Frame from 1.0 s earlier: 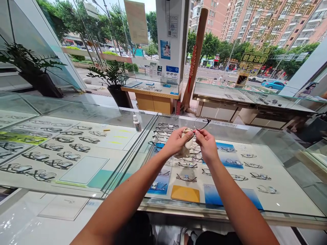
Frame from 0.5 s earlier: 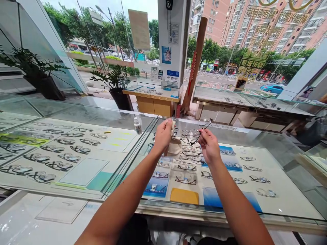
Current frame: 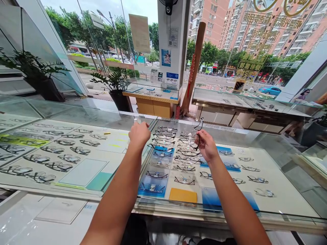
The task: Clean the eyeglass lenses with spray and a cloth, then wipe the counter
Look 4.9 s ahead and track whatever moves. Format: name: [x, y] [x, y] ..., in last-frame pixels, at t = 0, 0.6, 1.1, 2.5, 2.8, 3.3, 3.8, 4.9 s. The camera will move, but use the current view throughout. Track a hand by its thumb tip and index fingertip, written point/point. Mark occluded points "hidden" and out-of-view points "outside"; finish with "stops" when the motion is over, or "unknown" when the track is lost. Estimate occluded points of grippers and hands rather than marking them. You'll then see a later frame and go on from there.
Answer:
black-framed eyeglasses: [198, 133] [197, 138] [198, 135] [197, 94] [202, 89] [205, 90] stops
beige cleaning cloth: [155, 142] [135, 142] stops
left hand: [149, 128]/[149, 126] [194, 145]/[192, 125] [192, 139]/[187, 125] [191, 101]/[174, 83] [194, 99]/[175, 78] [194, 101]/[177, 79] [194, 101]/[179, 80] [197, 103]/[179, 83]
right hand: [199, 132]/[198, 134] [200, 138]/[201, 143] [206, 131]/[205, 135] [205, 107]/[218, 92] [211, 103]/[227, 85] [214, 103]/[230, 85] [215, 103]/[231, 85] [213, 103]/[233, 86]

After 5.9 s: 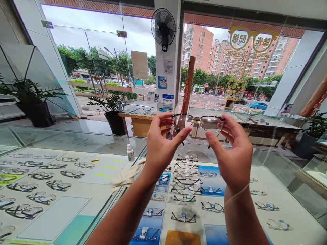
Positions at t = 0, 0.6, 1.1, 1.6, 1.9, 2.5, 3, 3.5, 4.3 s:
black-framed eyeglasses: [197, 122] [195, 121] [198, 121] [195, 120] [196, 119] [196, 122] [196, 123] [198, 134] [194, 137]
left hand: [191, 129]/[173, 116] [191, 130]/[170, 114] [192, 129]/[174, 115] [190, 130]/[170, 113] [188, 130]/[167, 111] [189, 131]/[174, 112] [190, 131]/[177, 114] [190, 138]/[187, 120] [193, 142]/[186, 117]
right hand: [208, 132]/[222, 115] [207, 132]/[219, 116] [209, 131]/[222, 115] [208, 132]/[218, 115] [223, 126]/[224, 113] [222, 122]/[217, 121] [220, 123]/[215, 121] [202, 134]/[201, 134] [197, 138]/[195, 139]

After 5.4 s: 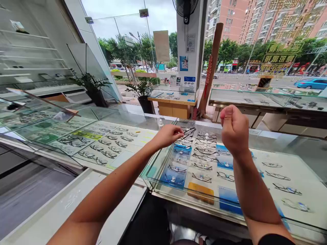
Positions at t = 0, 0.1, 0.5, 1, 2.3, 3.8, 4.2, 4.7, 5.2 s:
black-framed eyeglasses: [186, 133] [184, 142] [184, 144] [184, 147] [194, 126] [205, 134] [202, 134] [208, 135] [209, 136]
left hand: [184, 135]/[182, 137] [179, 141]/[178, 142] [178, 147]/[178, 149] [179, 150]/[178, 150] [193, 128]/[190, 129] [206, 134]/[203, 135] [204, 133]/[201, 135] [205, 134]/[202, 137] [205, 136]/[203, 138]
right hand: [226, 106]/[219, 119] [219, 110]/[218, 126] [234, 128]/[240, 139] [243, 132]/[243, 140] [232, 132]/[236, 137] [205, 136]/[207, 138] [215, 130]/[215, 132] [211, 132]/[213, 132] [208, 137]/[210, 136]

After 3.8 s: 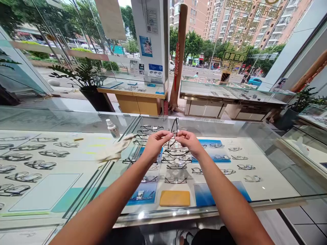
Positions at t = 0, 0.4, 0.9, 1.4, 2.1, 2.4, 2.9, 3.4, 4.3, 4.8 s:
left hand: [174, 136]/[172, 136] [172, 134]/[169, 137] [173, 136]/[171, 138] [174, 137]/[172, 140] [166, 129]/[165, 131] [166, 129]/[164, 130] [173, 136]/[171, 137] [173, 136]/[174, 137] [170, 140]/[172, 140] [169, 140]/[171, 141]
right hand: [174, 138]/[177, 139] [185, 128]/[186, 130] [181, 131]/[183, 130] [179, 137]/[180, 135] [186, 135]/[189, 127] [186, 132]/[192, 124] [167, 142]/[168, 138] [170, 139]/[170, 139] [174, 139]/[171, 139] [174, 139]/[172, 141]

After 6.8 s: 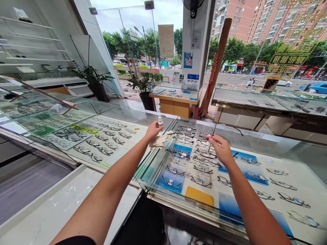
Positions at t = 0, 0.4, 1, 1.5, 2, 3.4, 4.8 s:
black-framed eyeglasses: [212, 137] [219, 133] [209, 139] [208, 139] [211, 138] [222, 136] [226, 135]
small white spray bottle: [160, 123] [182, 121] [194, 136] [191, 134] [194, 134] [153, 122] [156, 124]
left hand: [164, 127]/[161, 124] [179, 115]/[185, 123] [194, 129]/[196, 141] [194, 128]/[193, 139] [197, 131]/[194, 141] [156, 124]/[154, 123] [167, 138]/[167, 132]
right hand: [209, 138]/[206, 139] [216, 134]/[210, 136] [207, 140]/[201, 145] [206, 140]/[200, 145] [208, 138]/[202, 142] [225, 132]/[219, 135] [230, 135]/[231, 144]

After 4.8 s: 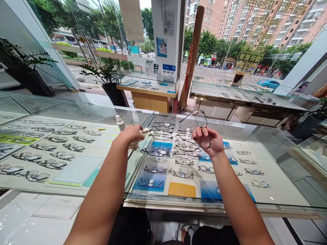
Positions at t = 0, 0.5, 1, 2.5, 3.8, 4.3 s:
black-framed eyeglasses: [203, 129] [206, 128] [202, 129] [189, 133] [183, 137] [183, 136]
beige cleaning cloth: [138, 140] [137, 136] [159, 129] [171, 141] [176, 134] [176, 127]
left hand: [142, 138]/[141, 130] [141, 127]/[136, 122] [158, 121]/[158, 116] [176, 128]/[174, 132] [179, 130]/[175, 133] [179, 130]/[173, 125]
right hand: [206, 128]/[207, 137] [208, 128]/[211, 136] [205, 128]/[206, 136] [194, 134]/[191, 142] [184, 139]/[181, 148] [183, 139]/[179, 147]

